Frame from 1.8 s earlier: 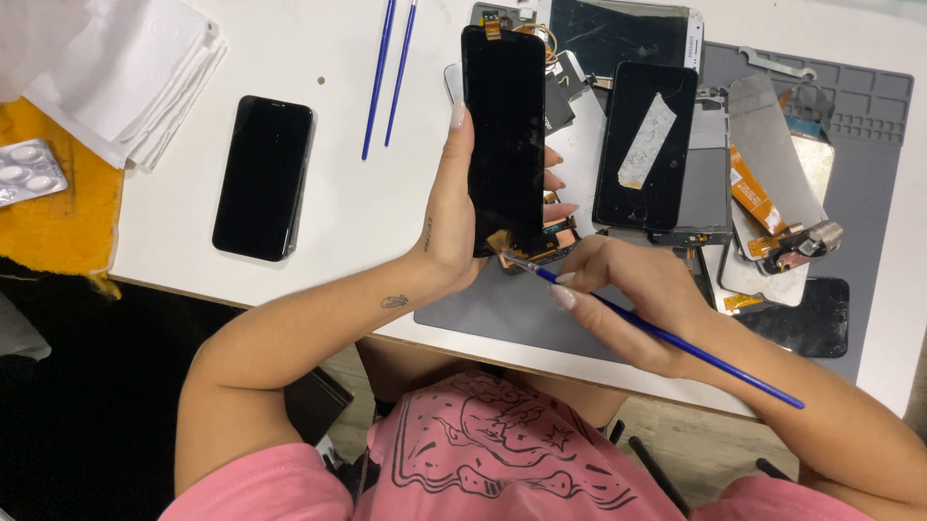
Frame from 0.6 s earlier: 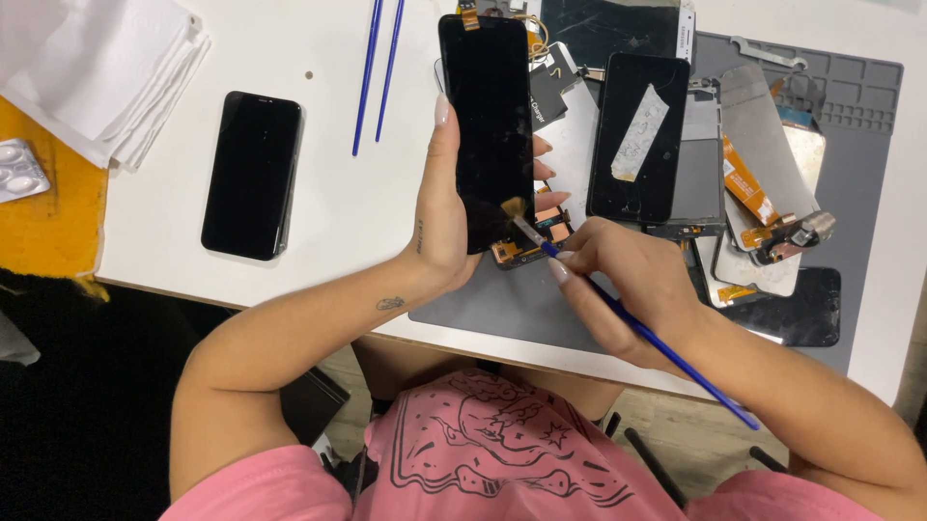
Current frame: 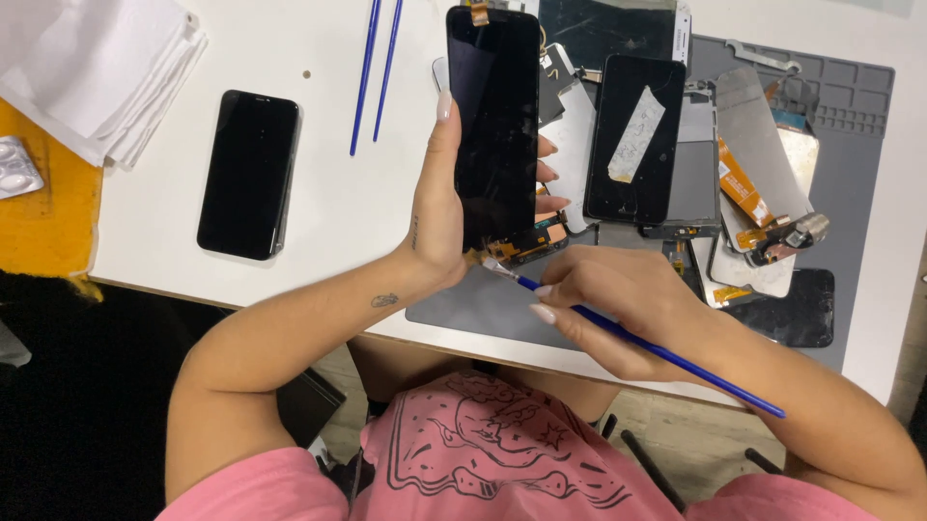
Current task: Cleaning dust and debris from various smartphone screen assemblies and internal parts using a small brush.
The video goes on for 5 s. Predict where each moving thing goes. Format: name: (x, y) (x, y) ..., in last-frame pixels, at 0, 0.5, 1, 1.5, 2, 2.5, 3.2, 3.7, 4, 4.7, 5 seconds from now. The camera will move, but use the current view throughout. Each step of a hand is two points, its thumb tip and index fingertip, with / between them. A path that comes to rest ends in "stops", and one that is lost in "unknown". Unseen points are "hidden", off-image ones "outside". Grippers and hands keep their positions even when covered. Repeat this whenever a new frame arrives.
phone screen panel with black front and silver back: (494, 127) (507, 129) (515, 137) (518, 140) (530, 149) (534, 155) (541, 158) (556, 177) (560, 175) (554, 193) (543, 179)
small blue-handled brush: (624, 334) (663, 316) (641, 307) (691, 298) (647, 292) (695, 266) (732, 259) (703, 240) (737, 228) (815, 200) (788, 203)
left hand: (442, 101)/(550, 154) (450, 99)/(558, 157) (458, 108)/(560, 164) (470, 111)/(564, 172) (484, 120)/(572, 183) (496, 123)/(573, 151) (504, 124)/(580, 165) (526, 139)/(598, 194) (528, 144)/(598, 182) (524, 153)/(597, 220) (506, 135)/(593, 184)
right hand: (545, 310)/(555, 308) (573, 290)/(577, 288) (554, 291)/(557, 288) (593, 259)/(614, 269) (562, 273)/(559, 273) (607, 231)/(623, 243) (629, 216)/(644, 229) (616, 210)/(621, 207) (653, 193)/(665, 195) (721, 145)/(745, 160) (703, 175)/(718, 196)

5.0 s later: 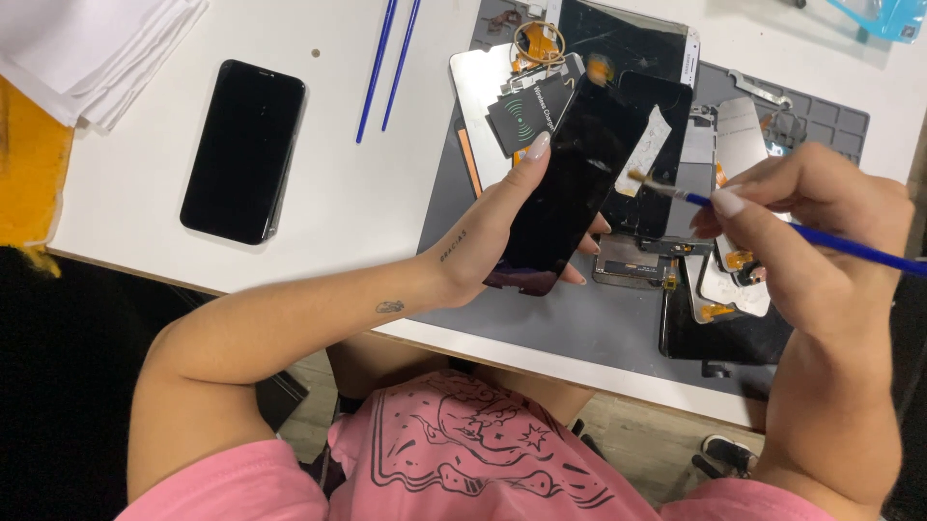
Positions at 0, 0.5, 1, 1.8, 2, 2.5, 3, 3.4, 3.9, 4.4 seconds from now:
phone screen panel with black front and silver back: (568, 188) (564, 183) (566, 188) (567, 211) (569, 202) (561, 186) (556, 181) (555, 175) (553, 167) (553, 166)
small blue-handled brush: (800, 232) (771, 247) (744, 299) (757, 264) (712, 307) (683, 292) (692, 289) (693, 305) (736, 291) (726, 298)
left hand: (542, 141)/(612, 197) (541, 142)/(610, 210) (544, 151)/(602, 208) (560, 169)/(606, 242) (554, 161)/(599, 244) (533, 134)/(584, 225) (534, 127)/(590, 215) (532, 127)/(588, 198) (527, 117)/(590, 207) (528, 115)/(589, 196)
right hand: (720, 198)/(733, 220) (711, 170)/(705, 197) (659, 258)/(649, 266) (697, 204)/(703, 213) (619, 280)/(617, 278) (621, 245)/(642, 259) (637, 249)/(651, 269) (628, 260)/(639, 278) (657, 240)/(651, 266) (620, 270)/(618, 285)

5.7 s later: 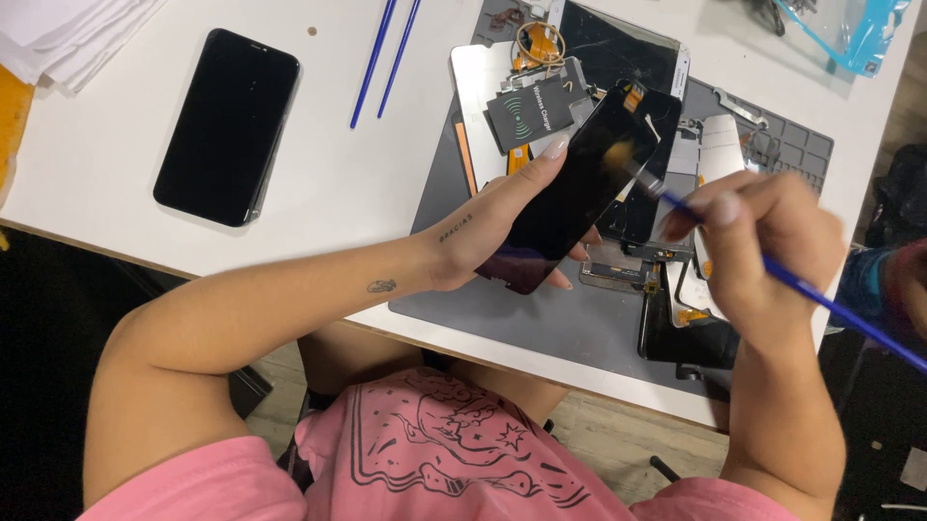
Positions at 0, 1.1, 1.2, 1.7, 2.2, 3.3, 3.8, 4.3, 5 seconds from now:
phone screen panel with black front and silver back: (571, 191) (574, 201) (569, 200) (575, 189) (584, 188) (613, 184) (586, 187) (576, 175) (591, 196)
small blue-handled brush: (779, 271) (704, 298) (754, 271) (793, 256) (673, 336) (790, 250) (755, 224) (832, 233) (745, 341)
left hand: (560, 144)/(610, 212) (563, 154)/(613, 240) (557, 152)/(606, 244) (560, 144)/(608, 232) (561, 143)/(603, 241) (596, 198)/(594, 103) (561, 137)/(624, 238) (553, 130)/(612, 211) (571, 159)/(596, 250)
right hand: (722, 198)/(727, 233) (632, 266)/(643, 283) (704, 205)/(706, 222) (762, 179)/(752, 201) (594, 318)/(591, 314) (705, 177)/(660, 186) (688, 152)/(649, 162) (773, 169)/(801, 171) (636, 295)/(660, 293)

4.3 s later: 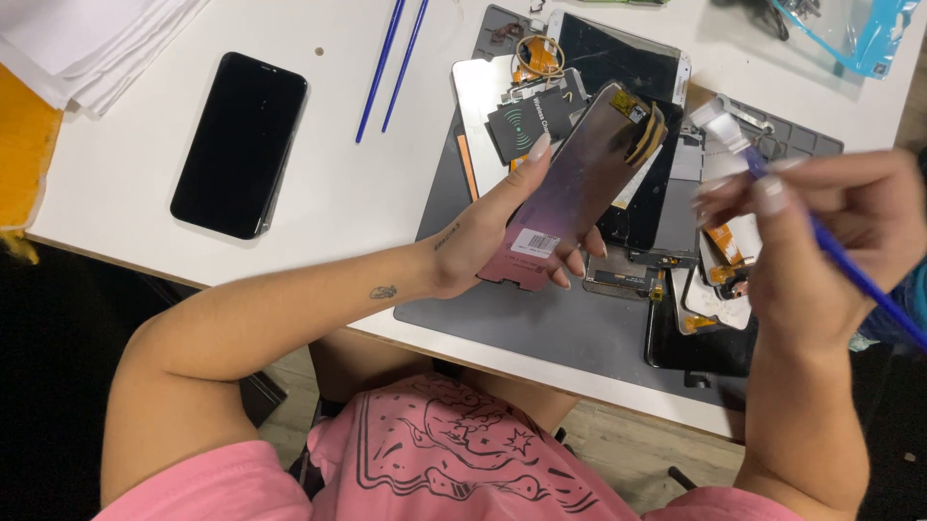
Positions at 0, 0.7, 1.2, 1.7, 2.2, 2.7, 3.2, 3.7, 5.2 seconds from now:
phone screen panel with black front and silver back: (569, 185) (585, 206) (575, 196) (566, 181) (559, 168) (554, 163) (552, 159) (554, 160) (561, 174)
small blue-handled brush: (826, 240) (740, 349) (641, 374) (633, 371) (641, 360) (649, 363) (671, 374) (691, 355) (705, 340)
left hand: (544, 143)/(607, 220) (562, 171)/(593, 259) (549, 158)/(595, 263) (531, 137)/(587, 246) (525, 130)/(588, 224) (521, 122)/(585, 231) (522, 116)/(581, 224) (520, 115)/(589, 229) (533, 131)/(592, 239)
right hand: (765, 178)/(793, 179) (632, 303)/(655, 301) (578, 328)/(577, 327) (558, 330)/(568, 330) (586, 323)/(589, 321) (579, 328)/(578, 334) (584, 321)/(601, 330) (600, 310)/(611, 320) (607, 304)/(615, 303)

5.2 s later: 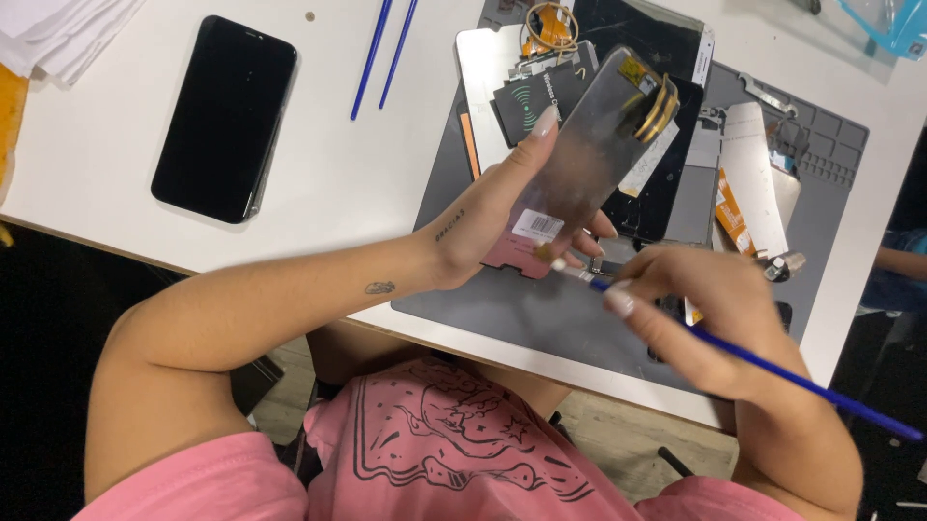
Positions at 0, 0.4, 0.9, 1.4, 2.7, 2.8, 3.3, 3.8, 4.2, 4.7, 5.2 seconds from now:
phone screen panel with black front and silver back: (577, 162) (576, 167) (580, 177) (575, 172) (584, 172) (585, 173) (577, 181) (580, 188) (581, 194) stops
small blue-handled brush: (721, 343) (686, 322) (662, 344) (714, 313) (821, 280) (800, 274) (741, 303) (702, 298) (705, 284) (726, 304) (709, 312)
left hand: (549, 115)/(606, 233) (552, 121)/(615, 201) (555, 128)/(602, 247) (558, 124)/(618, 194) (558, 122)/(622, 219) (559, 123)/(621, 225) (564, 134)/(617, 213) (567, 143)/(614, 238) (572, 151)/(612, 249) (580, 162)/(611, 254) (577, 153)/(619, 234)
right hand: (618, 302)/(625, 299) (613, 280)/(629, 283) (581, 311)/(585, 306) (644, 254)/(662, 264) (740, 214)/(769, 239) (733, 207)/(755, 222) (693, 227)/(702, 241) (663, 232)/(652, 253) (676, 224)/(688, 226) (690, 235)/(710, 247) (649, 258)/(670, 260)

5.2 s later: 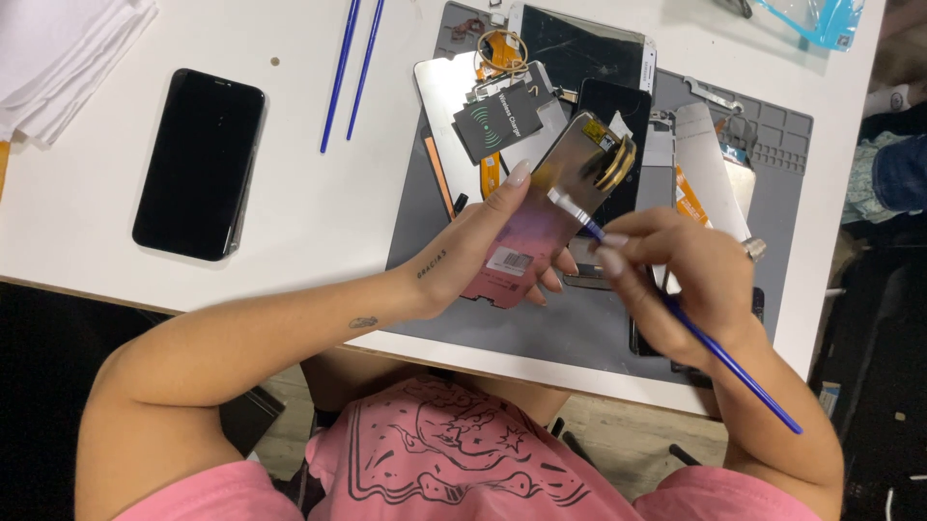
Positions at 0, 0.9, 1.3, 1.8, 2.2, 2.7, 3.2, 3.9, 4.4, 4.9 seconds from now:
phone screen panel with black front and silver back: (540, 208) (539, 204) (535, 191) (532, 182) (531, 178) (539, 188) (540, 196) (555, 209) (549, 199) (548, 197)
small blue-handled brush: (668, 302) (672, 320) (673, 316) (683, 348) (704, 317) (672, 359) (659, 338) (814, 262) (778, 278) (803, 272)
left hand: (525, 166)/(580, 237) (523, 162)/(578, 228) (515, 149)/(576, 211) (507, 139)/(576, 214) (500, 132)/(578, 207) (510, 143)/(575, 242) (517, 157)/(579, 211) (525, 171)/(589, 251) (519, 165)/(584, 244) (519, 162)/(582, 247)
right hand: (608, 257)/(628, 258) (614, 257)/(619, 261) (618, 257)/(619, 266) (596, 293)/(619, 304) (634, 255)/(634, 270) (582, 322)/(601, 326) (592, 287)/(598, 288) (754, 215)/(790, 229) (714, 235)/(748, 248) (742, 210)/(771, 227)

